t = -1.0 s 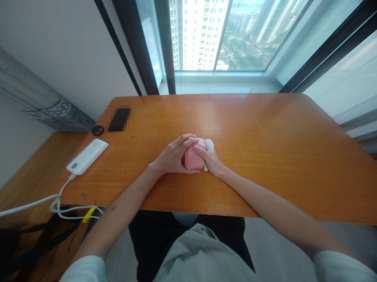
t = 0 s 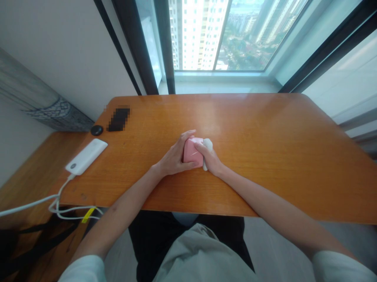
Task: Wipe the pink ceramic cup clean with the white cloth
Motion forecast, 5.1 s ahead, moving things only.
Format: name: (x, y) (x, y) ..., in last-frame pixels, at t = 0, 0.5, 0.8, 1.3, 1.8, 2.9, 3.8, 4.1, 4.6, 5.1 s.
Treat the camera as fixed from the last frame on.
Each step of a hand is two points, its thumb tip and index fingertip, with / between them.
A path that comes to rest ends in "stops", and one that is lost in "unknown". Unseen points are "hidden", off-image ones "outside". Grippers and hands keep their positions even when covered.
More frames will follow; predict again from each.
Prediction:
left hand: (199, 167)/(195, 133) (197, 173)/(195, 132) (197, 171)/(195, 135) (197, 171)/(196, 136) (199, 168)/(196, 133) (199, 157)/(194, 138) (200, 170)/(197, 138) (196, 160)/(195, 137) (196, 175)/(197, 137) (197, 160)/(195, 139)

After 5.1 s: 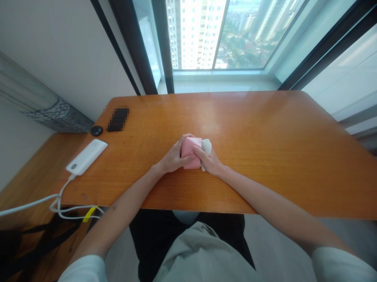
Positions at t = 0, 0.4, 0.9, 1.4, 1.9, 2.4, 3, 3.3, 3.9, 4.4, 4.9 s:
left hand: (196, 158)/(195, 138) (196, 173)/(196, 135) (197, 160)/(196, 139) (197, 172)/(195, 132) (198, 166)/(195, 135) (197, 170)/(195, 133) (197, 170)/(196, 137) (197, 172)/(196, 138) (199, 173)/(197, 138) (199, 168)/(195, 137) (197, 172)/(197, 137)
right hand: (191, 146)/(194, 155) (194, 142)/(194, 148) (191, 147)/(194, 154) (193, 144)/(194, 150) (193, 144)/(195, 153) (191, 147)/(193, 152) (192, 147)/(195, 153) (192, 145)/(196, 152) (193, 145)/(196, 152) (190, 147)/(194, 154) (194, 141)/(194, 147)

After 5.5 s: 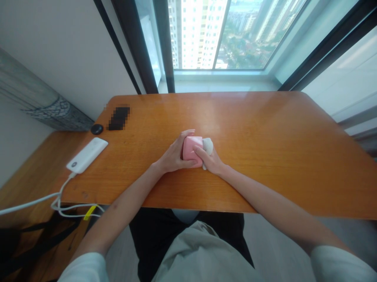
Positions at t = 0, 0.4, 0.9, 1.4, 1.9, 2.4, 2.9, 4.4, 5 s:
left hand: (197, 167)/(195, 134) (198, 171)/(198, 138) (198, 169)/(194, 134) (199, 172)/(199, 138) (198, 174)/(198, 137) (200, 167)/(196, 137) (198, 174)/(200, 139) (199, 162)/(196, 136) (198, 163)/(194, 130)

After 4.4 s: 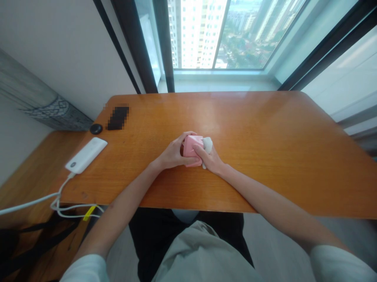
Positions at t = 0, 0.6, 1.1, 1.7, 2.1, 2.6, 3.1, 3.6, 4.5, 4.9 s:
pink faceted ceramic cup: (193, 150) (194, 150) (200, 147) (200, 149) (200, 151) (199, 151) (198, 153) (195, 154) (202, 147) (202, 151)
white cloth: (207, 146) (208, 144) (213, 153) (215, 154) (214, 156) (210, 158) (212, 147) (210, 153) (214, 156) (218, 154)
left hand: (199, 162)/(196, 136) (198, 163)/(194, 130) (198, 170)/(198, 132) (195, 165)/(199, 137) (195, 165)/(200, 141) (194, 167)/(198, 140) (195, 174)/(194, 137) (196, 175)/(193, 136) (197, 168)/(200, 136) (197, 167)/(202, 137)
right hand: (192, 144)/(194, 151) (195, 139)/(193, 148) (202, 127)/(194, 138) (201, 127)/(195, 139) (204, 128)/(196, 142) (207, 133)/(202, 147) (201, 144)/(191, 149) (191, 160)/(200, 160) (206, 129)/(202, 140) (202, 129)/(195, 138)

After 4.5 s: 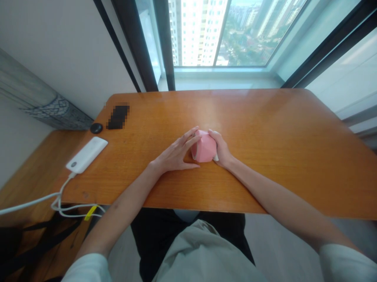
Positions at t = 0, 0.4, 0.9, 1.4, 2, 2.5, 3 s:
pink faceted ceramic cup: (204, 146) (204, 150) (203, 151) (203, 152) (204, 155) (198, 159) (201, 151)
white cloth: (216, 156) (220, 154) (218, 157) (216, 158) (221, 151) (213, 165) (215, 148)
left hand: (199, 168)/(202, 135) (198, 167)/(203, 137) (198, 168)/(204, 139) (197, 170)/(199, 136) (197, 176)/(199, 137) (195, 178)/(203, 145) (200, 179)/(200, 138)
right hand: (208, 128)/(203, 139) (203, 128)/(197, 137) (206, 128)/(199, 143) (211, 135)/(206, 147) (205, 159)/(202, 156) (192, 176)/(198, 169) (205, 137)/(200, 148)

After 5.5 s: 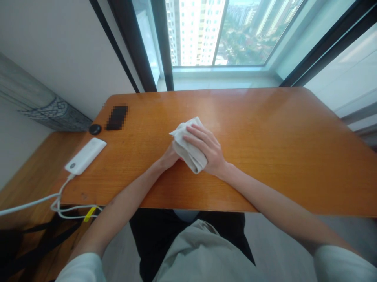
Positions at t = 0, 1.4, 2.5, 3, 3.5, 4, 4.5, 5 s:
pink faceted ceramic cup: hidden hidden hidden (188, 143) (191, 141) (194, 138) (189, 144) hidden
white cloth: (190, 145) (192, 139) (192, 140) (195, 135) (198, 135) (208, 128) (195, 137) (191, 141)
right hand: (188, 155)/(184, 138) (190, 151)/(185, 131) (193, 152)/(187, 132) (196, 147)/(190, 130) (195, 145)/(190, 128) (207, 133)/(200, 119) (197, 147)/(190, 129) (191, 153)/(184, 136)

